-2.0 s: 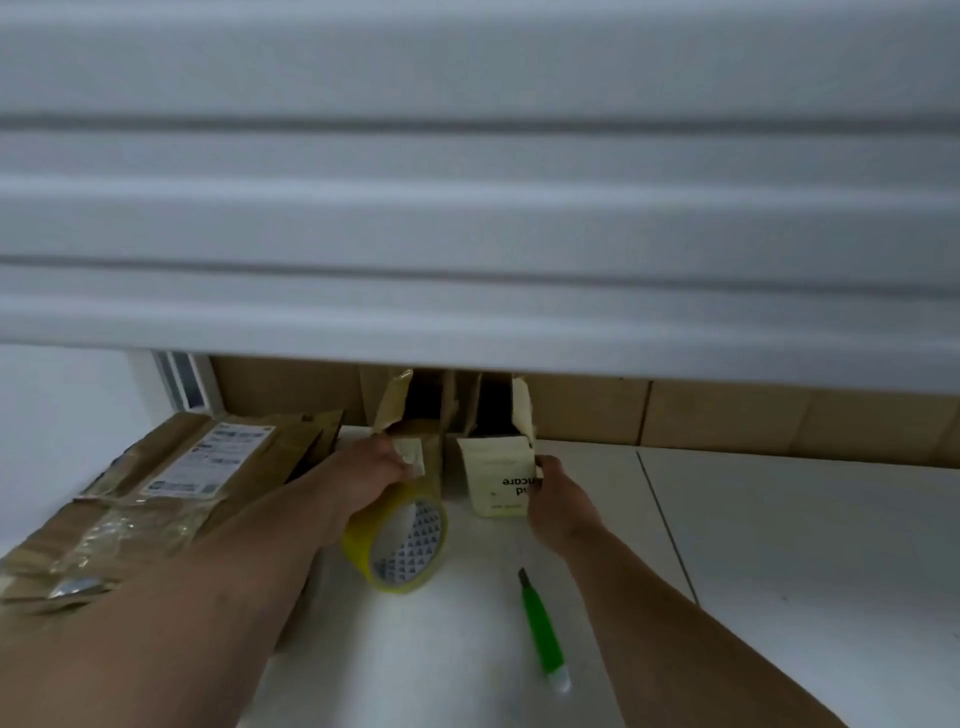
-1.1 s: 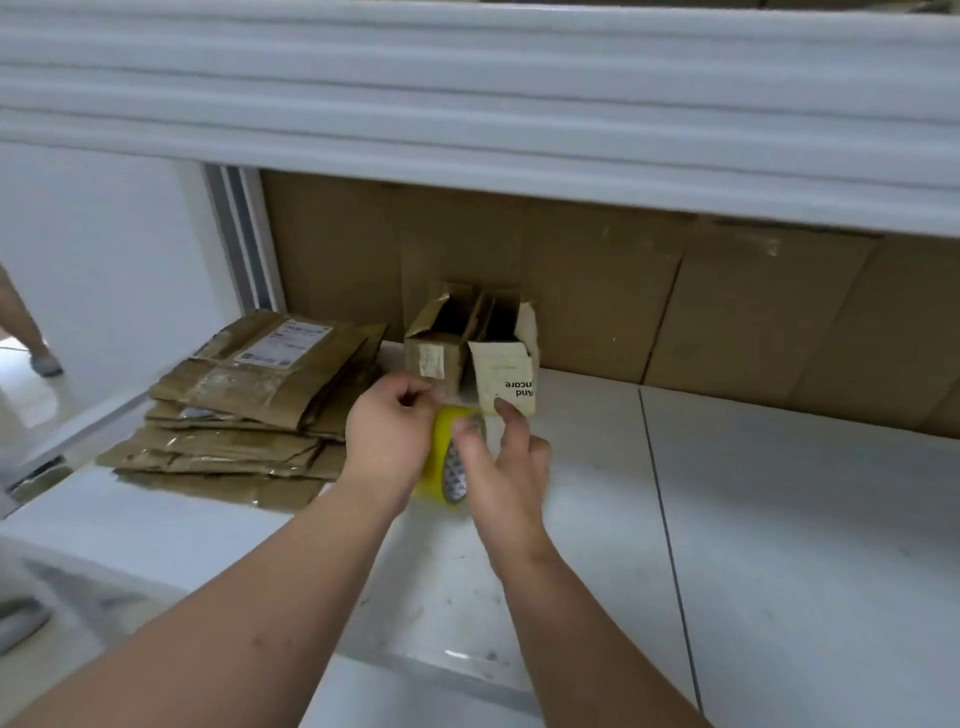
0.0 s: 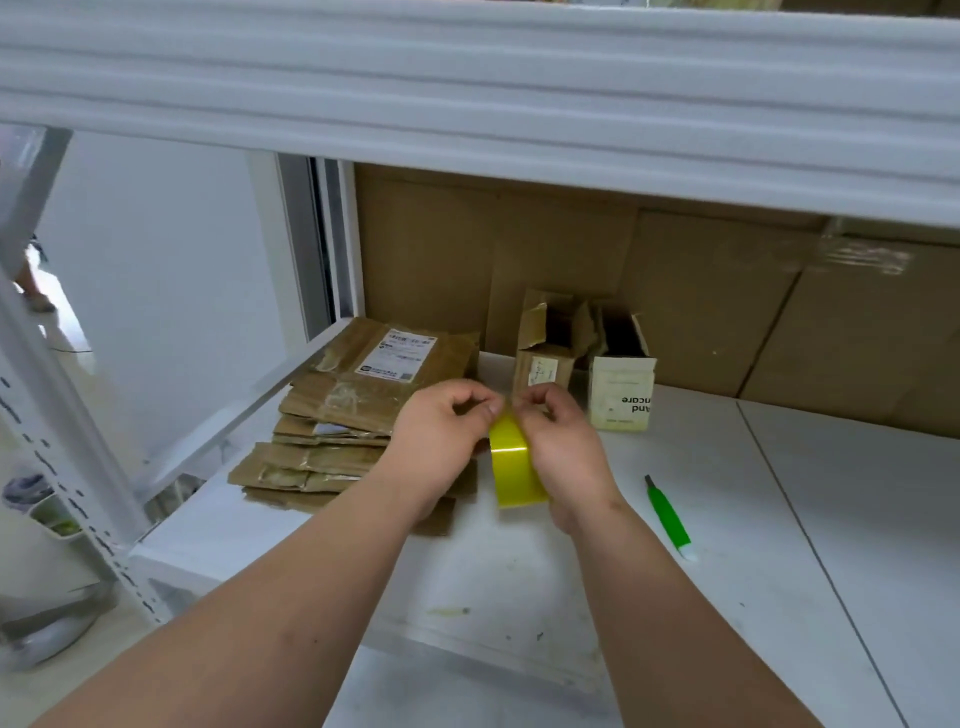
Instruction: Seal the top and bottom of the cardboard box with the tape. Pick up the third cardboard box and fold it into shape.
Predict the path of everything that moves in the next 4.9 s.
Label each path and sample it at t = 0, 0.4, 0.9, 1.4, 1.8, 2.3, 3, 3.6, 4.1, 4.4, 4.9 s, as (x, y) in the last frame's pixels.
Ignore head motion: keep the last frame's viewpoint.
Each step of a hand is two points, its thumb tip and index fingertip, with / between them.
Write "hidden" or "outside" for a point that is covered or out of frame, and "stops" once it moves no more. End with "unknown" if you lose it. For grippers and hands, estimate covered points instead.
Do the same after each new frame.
yellow tape roll: (516, 461) (592, 469) (702, 501) (766, 507) (826, 560) (860, 580) stops
green utility knife: (669, 516) (669, 516) (669, 516) (669, 516) (669, 516) (669, 516) (669, 516) (669, 516) (787, 541) (814, 553) (888, 585)
brown cardboard box with 7108 label: (382, 375) (382, 375) (382, 375) (382, 375) (382, 375) (382, 375) (378, 365) (493, 368) (621, 479) (619, 493) (624, 506)
left hand: (497, 401)/(510, 402) (579, 410)/(560, 357) (724, 445)/(725, 449) (782, 477)/(808, 491) (681, 481)/(666, 460) (484, 425)/(474, 391) (378, 394)/(409, 355) (455, 362)/(454, 353) (575, 456)/(609, 427) (563, 450)/(584, 431) (580, 419)/(550, 386)
right hand: (518, 396)/(514, 405) (607, 408)/(598, 414) (752, 450)/(744, 450) (824, 486)/(806, 434) (801, 545)/(803, 525) (573, 477)/(566, 448) (458, 463)/(456, 413) (579, 501)/(580, 469) (733, 563)/(749, 522) (772, 503)/(801, 443) (750, 498)/(775, 445)

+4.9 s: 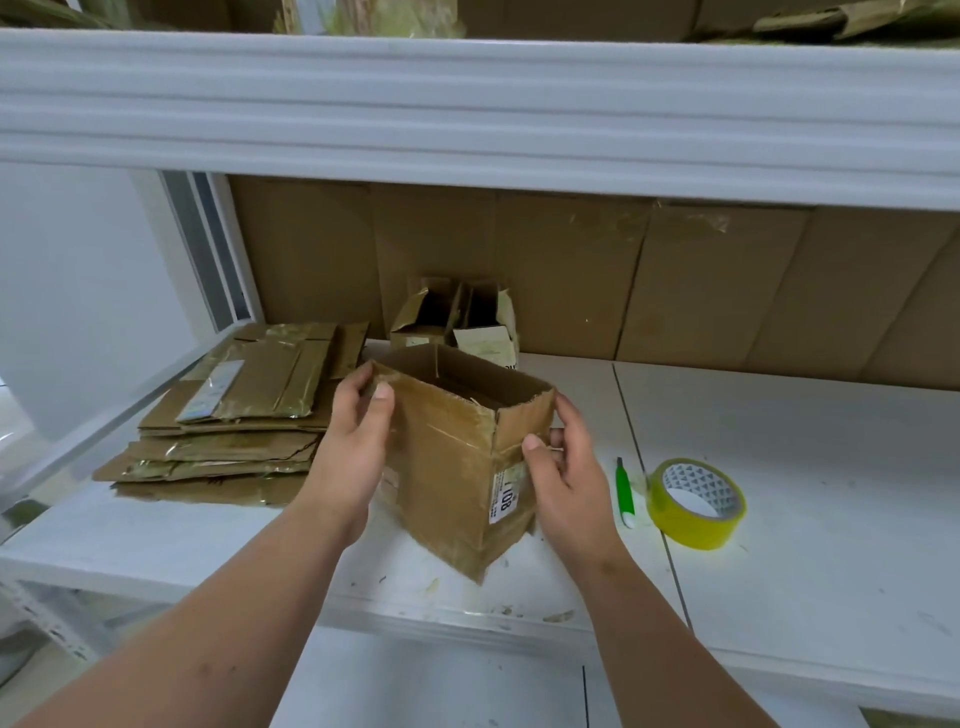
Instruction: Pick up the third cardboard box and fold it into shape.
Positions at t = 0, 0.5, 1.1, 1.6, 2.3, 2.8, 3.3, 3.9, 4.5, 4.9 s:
yellow tape roll: (696, 503) (696, 503) (696, 503) (696, 503) (696, 503) (696, 503) (650, 456) (501, 390) (463, 404) (497, 394)
brown cardboard box with 7108 label: (458, 458) (478, 461) (489, 475) (490, 471) (488, 476) (494, 478) (493, 476) (481, 489) (506, 472) (506, 472)
left hand: (385, 381)/(370, 356) (413, 371)/(425, 394) (424, 422)/(425, 441) (431, 423)/(437, 379) (431, 425)/(465, 385) (459, 425)/(455, 392) (441, 414)/(459, 406) (475, 418)/(458, 386) (403, 383)/(407, 400) (383, 379)/(392, 393)
right hand: (533, 433)/(549, 386) (561, 426)/(525, 412) (550, 418)/(545, 419) (554, 402)/(559, 360) (534, 428)/(532, 410) (606, 437)/(604, 403) (656, 463)/(650, 449) (491, 425)/(475, 422) (469, 399)/(483, 407) (469, 371)/(500, 369)

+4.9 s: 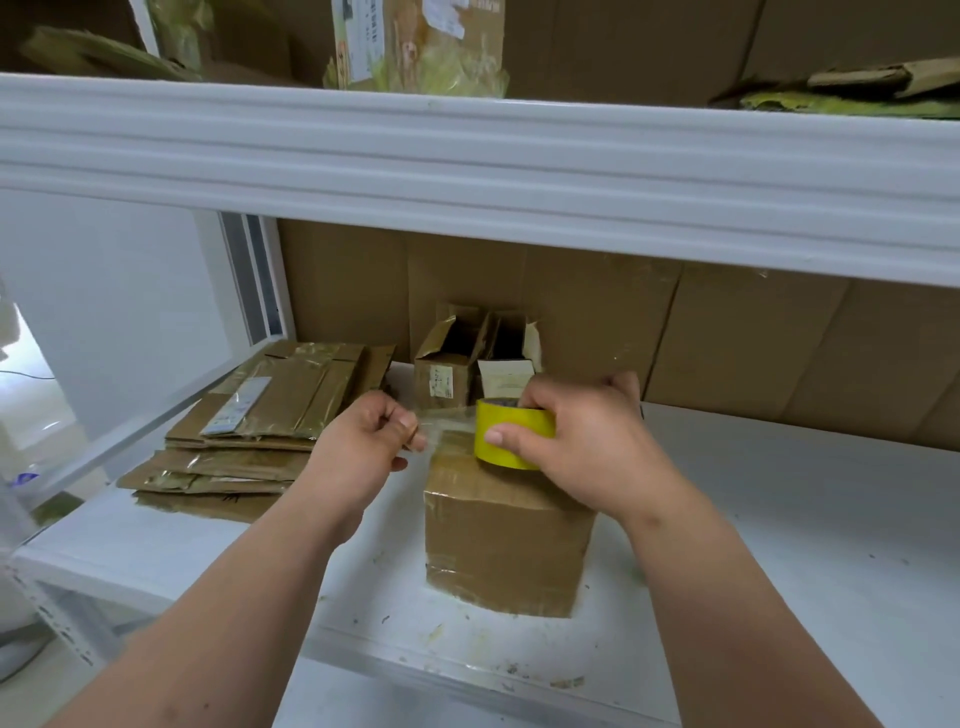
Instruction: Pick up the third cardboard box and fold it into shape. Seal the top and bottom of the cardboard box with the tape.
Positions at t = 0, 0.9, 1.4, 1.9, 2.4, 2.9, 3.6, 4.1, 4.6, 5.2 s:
yellow tape roll: (518, 434) (623, 424) (609, 439) (703, 493) (743, 547) (746, 526) (733, 541) (682, 543) (651, 554) (616, 544)
brown cardboard box with 7108 label: (507, 525) (507, 525) (507, 525) (507, 525) (507, 525) (507, 525) (507, 525) (552, 517) (551, 534) (538, 516)
left hand: (403, 411)/(410, 427) (469, 403)/(476, 416) (446, 412)/(462, 407) (455, 409)/(471, 406) (482, 406)/(498, 403) (483, 416)/(497, 414) (507, 465)/(516, 465) (522, 429)/(489, 420) (617, 518)/(554, 424) (577, 485)/(555, 434)
right hand: (490, 413)/(522, 412) (585, 408)/(601, 403) (596, 419)/(616, 430) (672, 429)/(680, 456) (714, 462)/(723, 495) (712, 457)/(721, 479) (697, 483)/(694, 495) (667, 483)/(668, 502) (666, 509)/(642, 516) (631, 531)/(606, 536)

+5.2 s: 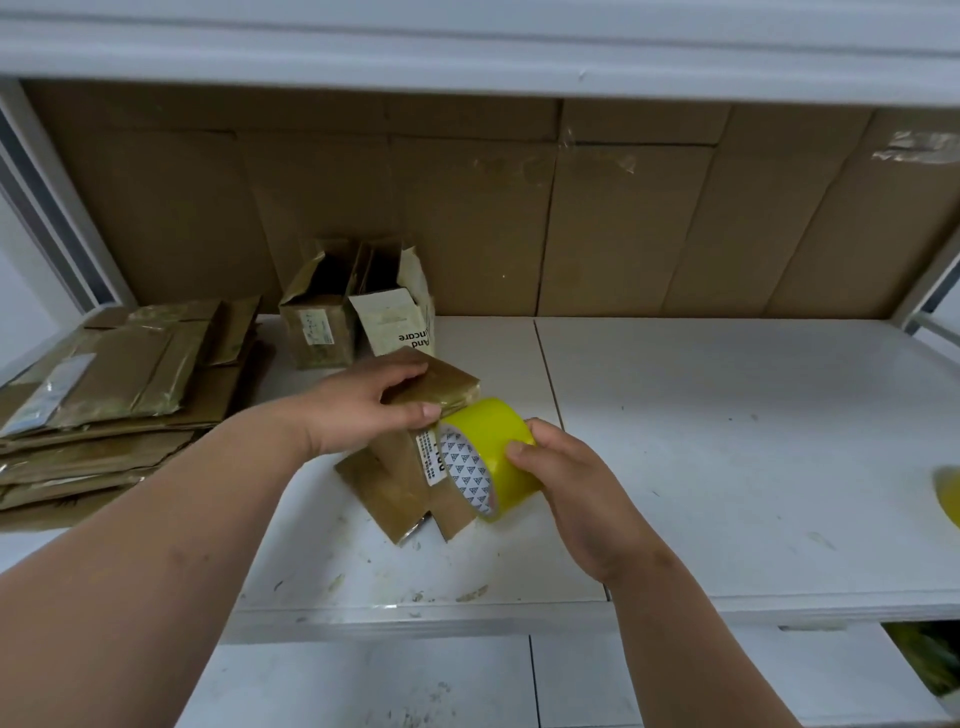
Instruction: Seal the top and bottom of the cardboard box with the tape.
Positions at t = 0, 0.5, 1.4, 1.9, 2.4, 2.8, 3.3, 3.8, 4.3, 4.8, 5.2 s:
yellow tape roll: (487, 458) (500, 505) (474, 502) (468, 502) (473, 497) (476, 496) (475, 496) (477, 495) (477, 494) (472, 500) (466, 505)
green utility knife: (539, 449) (539, 449) (539, 449) (539, 449) (526, 414) (486, 433) (479, 426) (478, 425) (502, 426) (523, 463) (570, 450)
brown cardboard box with 7108 label: (413, 447) (425, 447) (434, 417) (436, 407) (450, 396) stops
left hand: (452, 408)/(434, 361) (459, 413)/(438, 375) (436, 426)/(408, 373) (443, 435)/(388, 372) (449, 438)/(400, 405) (448, 444)/(411, 430) (445, 444)/(408, 433) (446, 440)/(410, 431) (444, 439)/(412, 429) (450, 445)/(428, 427) (453, 447)/(437, 425)
right hand: (503, 442)/(487, 452) (492, 479)/(488, 496) (473, 490)/(459, 495) (528, 450)/(547, 436) (534, 429)/(523, 422) (488, 425)/(471, 421) (485, 412)/(476, 412) (479, 414)/(471, 418) (508, 415)/(498, 422) (530, 438)/(522, 418) (469, 444)/(470, 454)

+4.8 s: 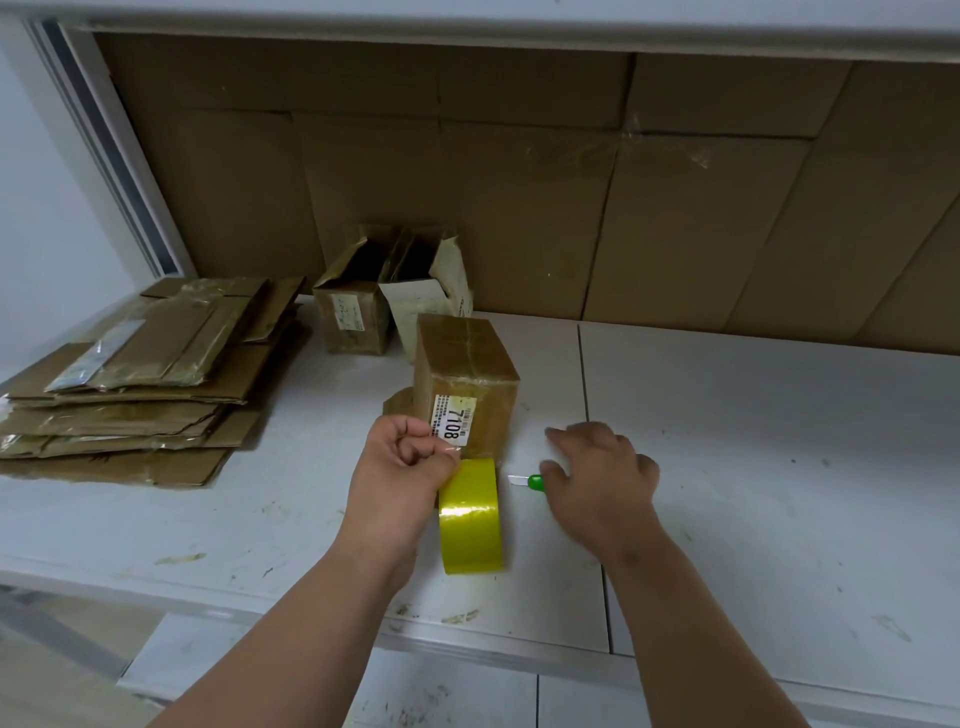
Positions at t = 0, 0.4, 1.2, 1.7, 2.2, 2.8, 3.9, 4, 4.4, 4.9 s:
yellow tape roll: (471, 516) (463, 521) (569, 426) (561, 295) (560, 297) (656, 352) (557, 420) (533, 424) (524, 422) (511, 425)
green utility knife: (535, 482) (580, 467) stops
left hand: (456, 453)/(434, 431) (458, 456)/(443, 430) (525, 367)/(515, 326) (502, 276)/(519, 264) (523, 252)/(518, 269) (478, 271)/(491, 278) (396, 401)/(397, 407) (391, 412)/(390, 420) (395, 411)/(408, 397) (402, 380)/(401, 362)
right hand: (548, 456)/(544, 431) (475, 455)/(473, 467) (584, 397)/(585, 375) (575, 320)/(560, 270) (570, 285)/(569, 293) (666, 311)/(651, 335) (535, 387)/(534, 399) (524, 387)/(519, 403) (504, 390)/(501, 379) (489, 375)/(487, 399)

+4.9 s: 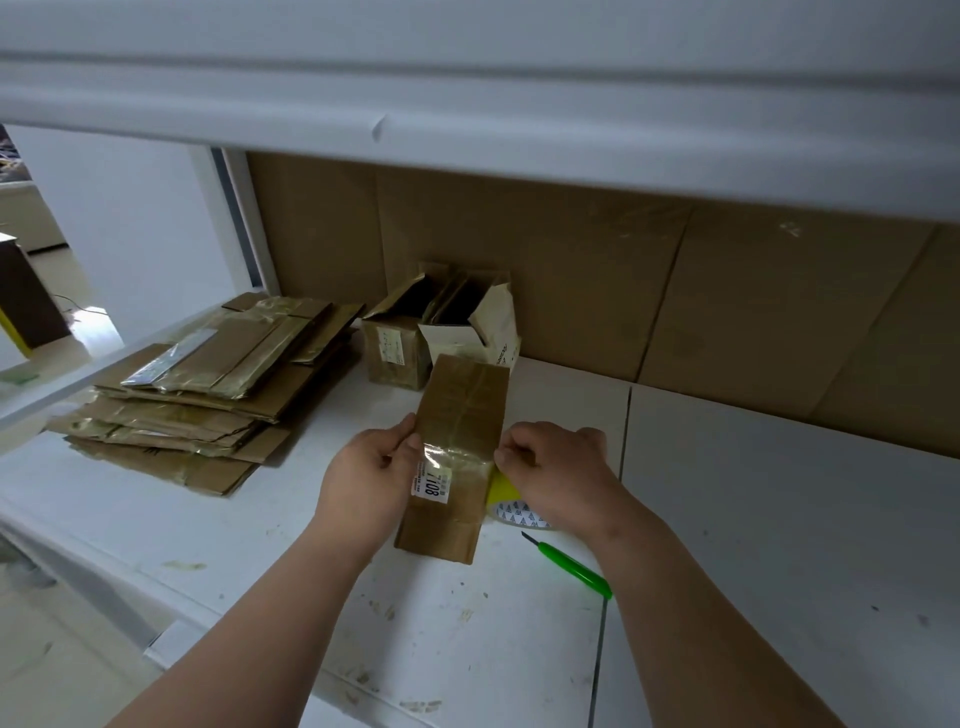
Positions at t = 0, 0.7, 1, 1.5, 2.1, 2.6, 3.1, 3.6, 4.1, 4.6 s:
yellow tape roll: (519, 497) (502, 484) (500, 483) (494, 478) (487, 487) (451, 513) (433, 534) stops
green utility knife: (573, 569) (573, 569) (573, 569) (573, 569) (573, 569) (573, 569) (573, 569) (573, 569) (573, 569) (511, 475)
brown cardboard box with 7108 label: (453, 455) (442, 452) (441, 449) (439, 445) (447, 431) (444, 420) (437, 428) (436, 431) (444, 428) (445, 426)
left hand: (412, 430)/(418, 409) (401, 446)/(401, 449) (396, 447)/(406, 455) (392, 442)/(406, 413) (485, 457)/(411, 412) (443, 448)/(412, 381) (421, 434)/(399, 390) (418, 433)/(392, 399) (414, 466)/(392, 402) (420, 461)/(387, 399)
right hand: (503, 437)/(498, 463) (461, 451)/(493, 458) (461, 454)/(491, 461) (457, 456)/(490, 461) (479, 466)/(471, 464) (458, 512)/(460, 497) (438, 515)/(426, 525) (441, 540)/(429, 533) (538, 543)/(537, 503) (514, 471)/(513, 469)

